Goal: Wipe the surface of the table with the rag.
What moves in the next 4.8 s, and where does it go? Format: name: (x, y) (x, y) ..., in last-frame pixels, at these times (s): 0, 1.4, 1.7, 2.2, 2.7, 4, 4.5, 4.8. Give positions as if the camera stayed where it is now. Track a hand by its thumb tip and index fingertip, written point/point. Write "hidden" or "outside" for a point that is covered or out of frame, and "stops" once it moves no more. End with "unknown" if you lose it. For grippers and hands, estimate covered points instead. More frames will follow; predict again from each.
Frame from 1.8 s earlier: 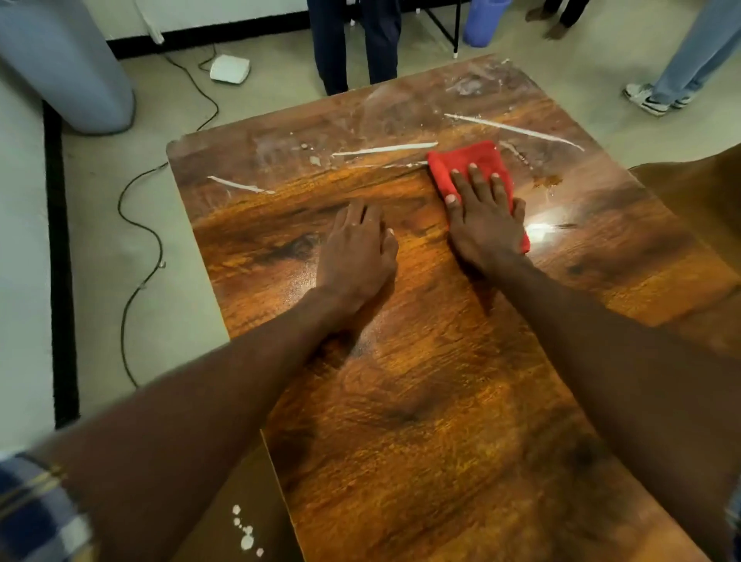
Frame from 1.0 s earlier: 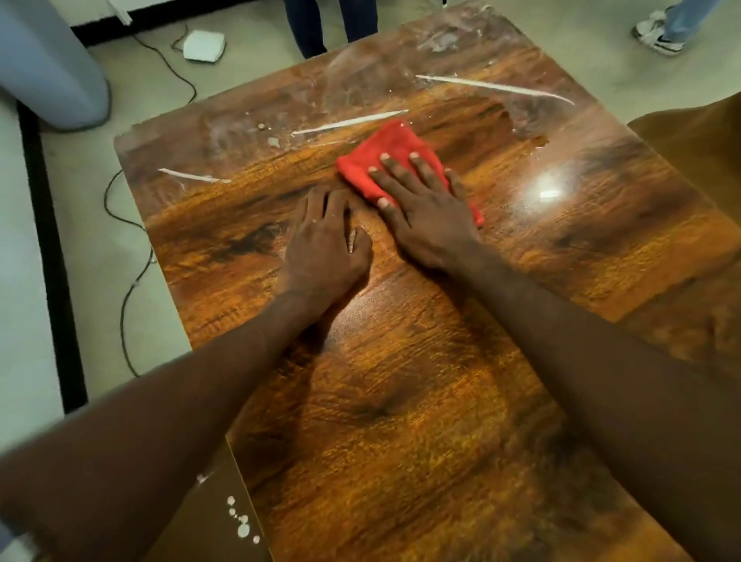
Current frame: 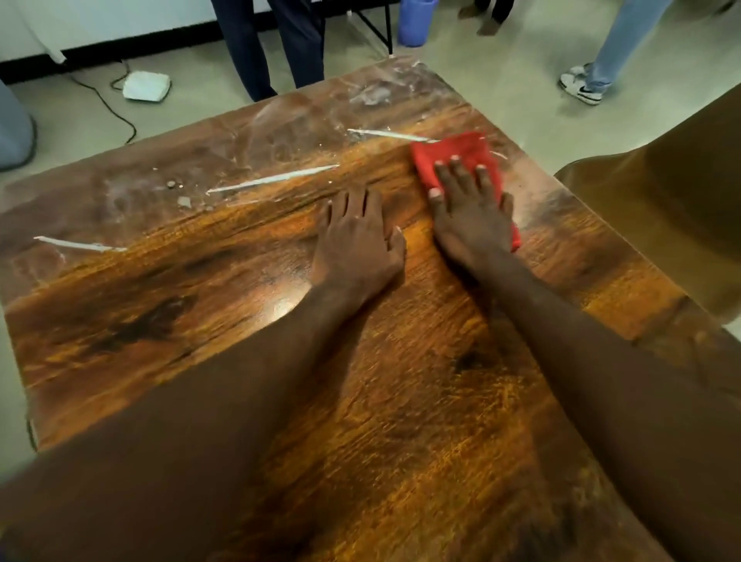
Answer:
red rag: (461, 174) (483, 129) (379, 119) (389, 94) (438, 87) (351, 82) (395, 113) (229, 157)
left hand: (399, 231)/(376, 200) (336, 229)/(327, 211) (316, 220)/(301, 202) (315, 221)/(302, 204) (316, 213)/(288, 185) (315, 212)/(289, 185) (194, 235)/(192, 231) (153, 254)/(144, 250)
right hand: (433, 186)/(442, 158) (459, 138)/(472, 119) (364, 144)/(365, 116) (370, 113)/(378, 92) (415, 95)/(442, 88) (335, 98)/(344, 76) (375, 127)/(393, 108) (215, 185)/(219, 153)

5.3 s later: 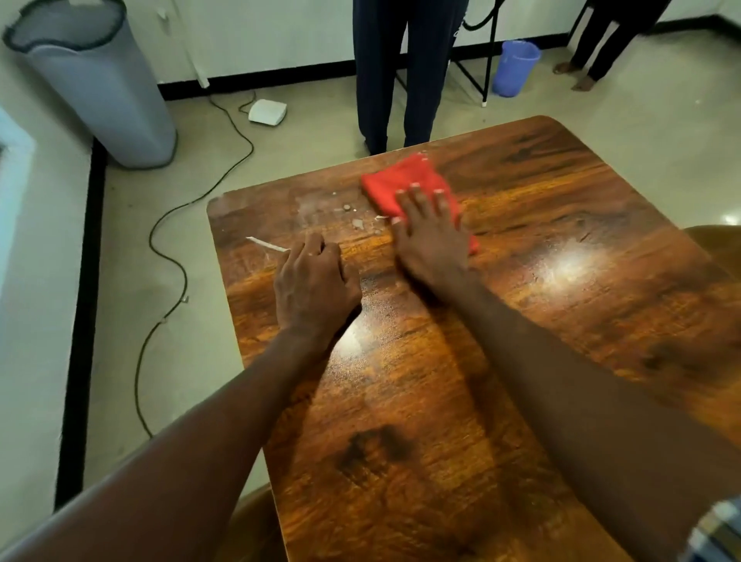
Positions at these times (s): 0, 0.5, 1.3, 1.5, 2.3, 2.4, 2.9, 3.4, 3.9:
red rag: (412, 192) (451, 149) (312, 185) (324, 185) (300, 182) (260, 195) (208, 248) (223, 275) (233, 195)
left hand: (348, 264)/(335, 272) (331, 281)/(331, 262) (324, 280)/(327, 276) (318, 279)/(320, 286) (237, 313)/(236, 291) (237, 315)/(232, 291) (224, 319)/(231, 308) (216, 352)/(248, 340) (239, 365)/(223, 326)
right hand: (396, 216)/(406, 187) (431, 159)/(444, 144) (305, 205)/(305, 179) (334, 207)/(332, 182) (280, 191)/(290, 170) (245, 209)/(248, 184) (216, 272)/(205, 246) (221, 307)/(218, 269) (229, 211)/(238, 186)

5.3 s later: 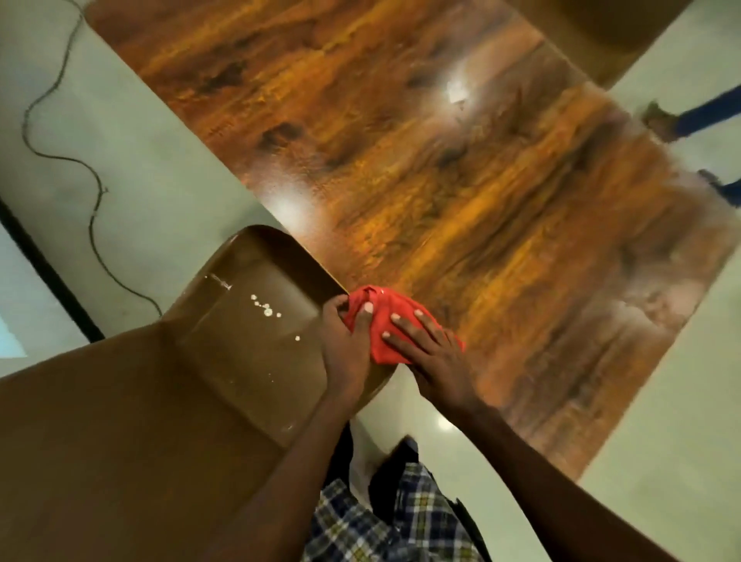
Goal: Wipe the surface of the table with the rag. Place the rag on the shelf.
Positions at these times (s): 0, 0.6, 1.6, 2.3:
red rag: (390, 323) (474, 501) outside outside
left hand: (373, 301)/(358, 301) (468, 457)/(446, 443) outside outside
right hand: (405, 357)/(387, 327) (469, 541)/(471, 475) outside outside

